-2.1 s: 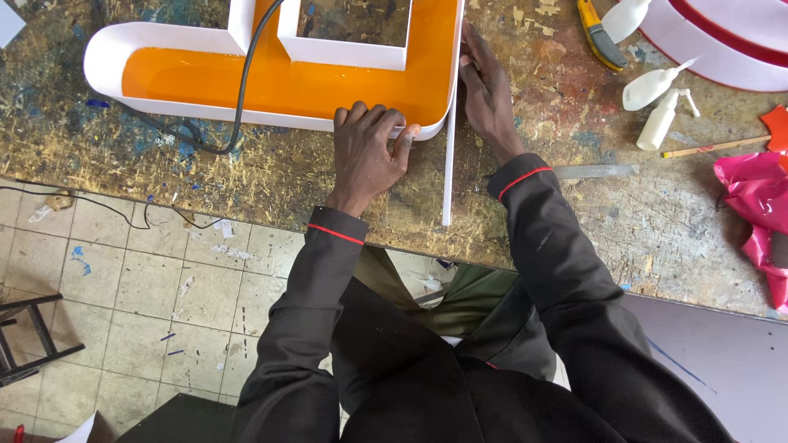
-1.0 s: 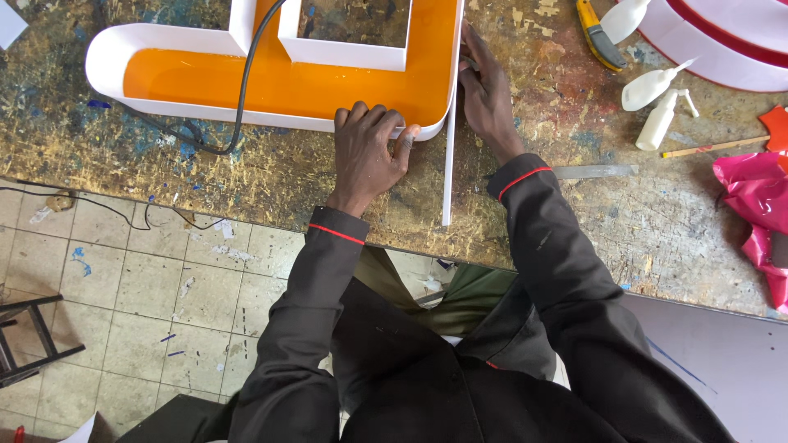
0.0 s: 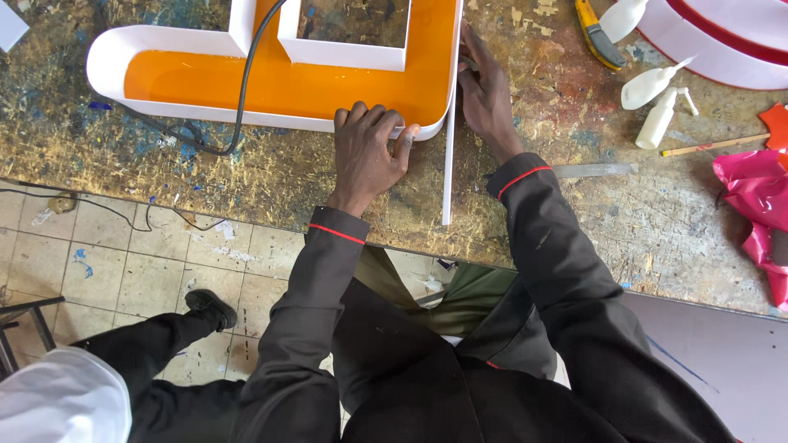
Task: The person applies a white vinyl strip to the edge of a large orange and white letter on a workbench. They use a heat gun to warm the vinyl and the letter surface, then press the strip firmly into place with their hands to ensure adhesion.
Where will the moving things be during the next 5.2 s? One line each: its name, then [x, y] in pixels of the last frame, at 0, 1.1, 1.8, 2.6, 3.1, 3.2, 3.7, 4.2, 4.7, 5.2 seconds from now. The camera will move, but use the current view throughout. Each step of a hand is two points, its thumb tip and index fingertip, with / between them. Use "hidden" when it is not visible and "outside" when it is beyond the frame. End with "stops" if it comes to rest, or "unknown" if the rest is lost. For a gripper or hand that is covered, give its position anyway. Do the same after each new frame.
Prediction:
long white strip: [452, 117] [450, 138] [448, 138] [451, 129] stops
right hand: [459, 63]/[460, 21] [468, 114]/[462, 77] [428, 152]/[454, 98] [440, 134]/[453, 74] stops

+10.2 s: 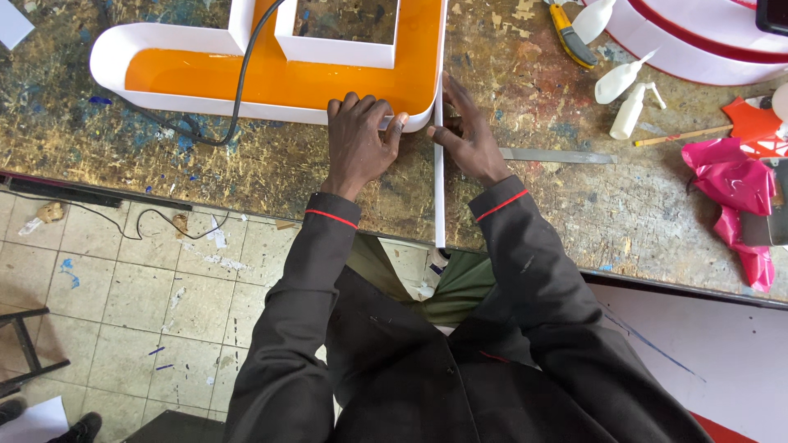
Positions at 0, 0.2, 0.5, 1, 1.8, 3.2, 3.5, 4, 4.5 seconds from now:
long white strip: [440, 124] [458, 127] [493, 138] [457, 142] [436, 140] [458, 155] [458, 155] [464, 131] [485, 127]
left hand: [404, 114]/[387, 122] [404, 114]/[388, 124] [407, 115]/[389, 124] [405, 118]/[394, 118] [404, 116]/[390, 124] [402, 120]/[389, 127] [404, 119]/[389, 126] [357, 117]/[346, 110] [315, 121]/[293, 114]
right hand: [430, 127]/[440, 73] [462, 127]/[457, 78] [504, 145]/[501, 99] [457, 141]/[456, 97] [435, 118]/[434, 71] [454, 86]/[439, 65] [459, 80]/[441, 64] [449, 200]/[460, 165] [490, 202]/[491, 162]

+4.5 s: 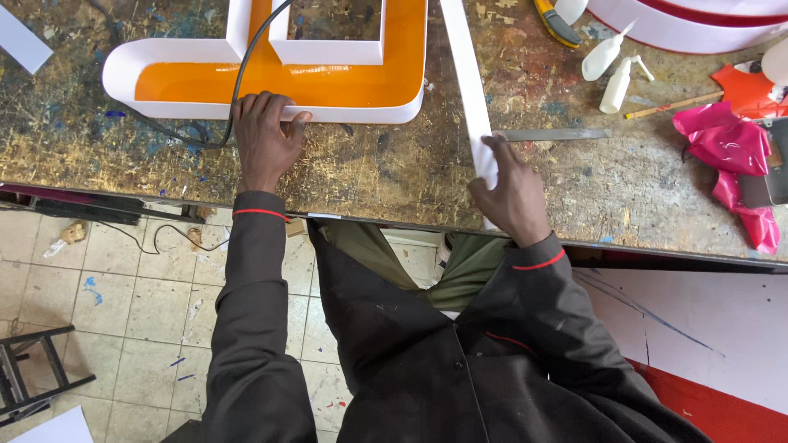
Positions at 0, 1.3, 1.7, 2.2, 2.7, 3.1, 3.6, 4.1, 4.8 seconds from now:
orange and white letter P: [283, 79] [314, 86] [309, 90] [311, 58] [318, 22] outside outside [397, 19] [229, 7]
long white strip: [473, 105] [491, 84] stops
teal heat gun: hidden hidden outside outside outside [530, 14] [528, 106] [529, 110] [481, 123]
left hand: [312, 113]/[291, 108] [360, 118]/[329, 123] [291, 135]/[275, 117] [300, 129]/[288, 133] [328, 100]/[316, 105] [393, 194]/[403, 178] [404, 149]/[419, 89] [425, 161]/[405, 131] [325, 34]/[309, 10]
right hand: [485, 179]/[483, 140] [485, 165]/[479, 137] [446, 146]/[445, 118] outside outside [509, 70]/[513, 50] [500, 149]/[507, 143] [501, 155]/[508, 153] [469, 168]/[471, 165]

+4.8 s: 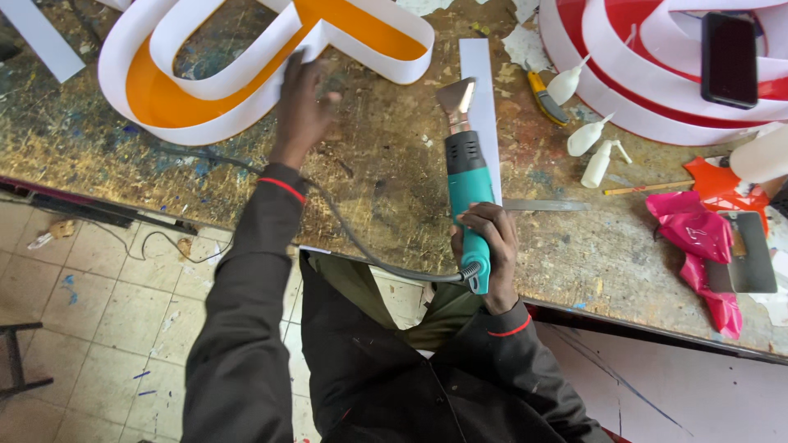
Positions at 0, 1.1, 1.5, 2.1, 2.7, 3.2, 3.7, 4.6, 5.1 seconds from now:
orange and white letter P: [259, 55] [248, 86] [255, 83] [270, 71] [267, 77] [266, 81] [261, 85] [252, 92] [252, 92]
teal heat gun: [469, 187] [423, 177] [423, 174] [444, 171] [445, 164] [444, 163] [425, 154] [410, 160] [410, 158]
left hand: [341, 88]/[329, 65] [265, 127]/[256, 105] [275, 122]/[279, 112] [406, 74]/[404, 59] [404, 58]/[404, 61] [408, 64]/[406, 58] unknown
right hand: [456, 224]/[458, 222] [407, 209]/[417, 196] [398, 216]/[410, 192] [418, 207]/[435, 190] [421, 204]/[435, 187] [421, 204]/[435, 187] [409, 192]/[415, 179] [396, 188]/[404, 171] [387, 187]/[397, 175]

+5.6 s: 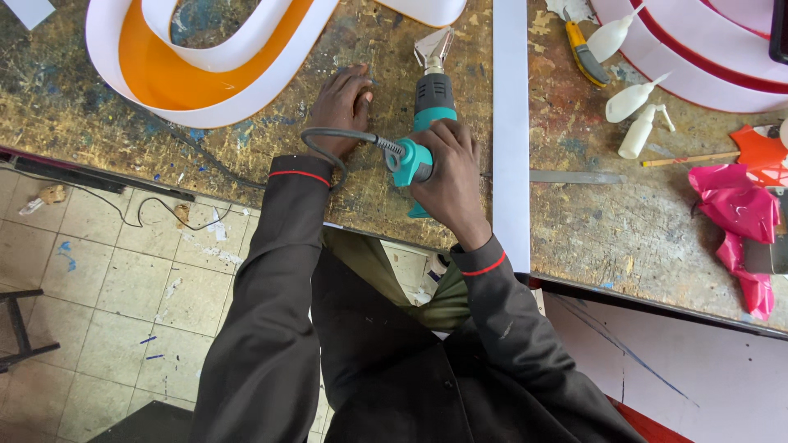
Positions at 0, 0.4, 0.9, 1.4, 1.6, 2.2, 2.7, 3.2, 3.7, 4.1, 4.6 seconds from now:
teal heat gun: [433, 123] [434, 119] [432, 113] [431, 115] [423, 115] [413, 104] [411, 104] [418, 106] [435, 120] [437, 121] [423, 115]
right hand: [409, 165]/[406, 144] [398, 170]/[403, 144] [404, 164]/[400, 139] [395, 170]/[395, 149] [396, 172]/[390, 153] [389, 156]/[376, 144] [385, 153]/[373, 147] [392, 162]/[379, 145] [400, 174]/[394, 155] [400, 171]/[398, 152] [397, 172]/[385, 157]

